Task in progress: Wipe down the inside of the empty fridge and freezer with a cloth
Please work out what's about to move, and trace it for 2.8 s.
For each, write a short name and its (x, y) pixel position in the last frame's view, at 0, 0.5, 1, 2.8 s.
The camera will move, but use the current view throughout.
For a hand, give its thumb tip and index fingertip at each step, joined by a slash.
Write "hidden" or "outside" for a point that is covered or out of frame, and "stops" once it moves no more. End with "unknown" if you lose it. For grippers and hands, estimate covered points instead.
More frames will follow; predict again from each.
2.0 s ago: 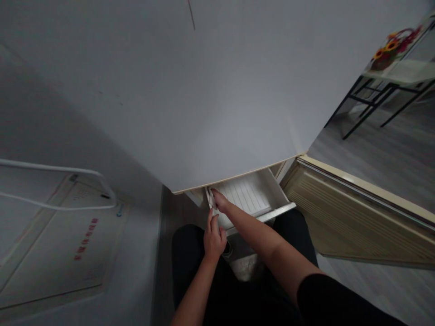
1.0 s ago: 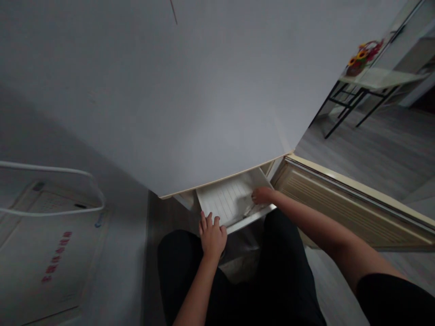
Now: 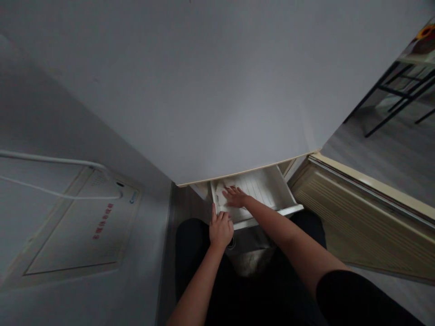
white cleaning cloth: (222, 193) (230, 201) (239, 211) (274, 216)
left hand: (227, 221)/(231, 218) (228, 221)/(231, 219) (226, 221)/(230, 217) (251, 226)/(248, 217)

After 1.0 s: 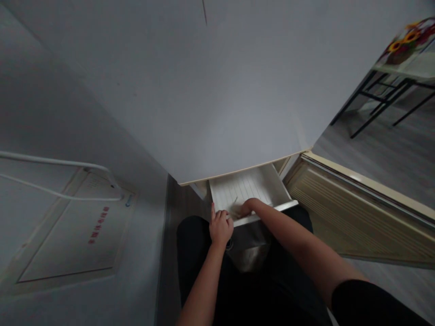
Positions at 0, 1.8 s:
white cleaning cloth: (237, 209) (271, 213)
left hand: (226, 219)/(229, 215) (251, 222)/(247, 214)
right hand: (239, 217)/(242, 216) (262, 215)/(259, 209)

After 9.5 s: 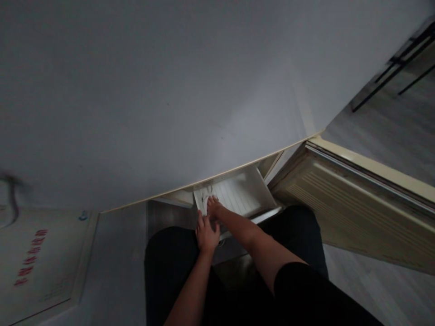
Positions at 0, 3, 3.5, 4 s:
white cleaning cloth: (206, 197) hidden (251, 178) (260, 208)

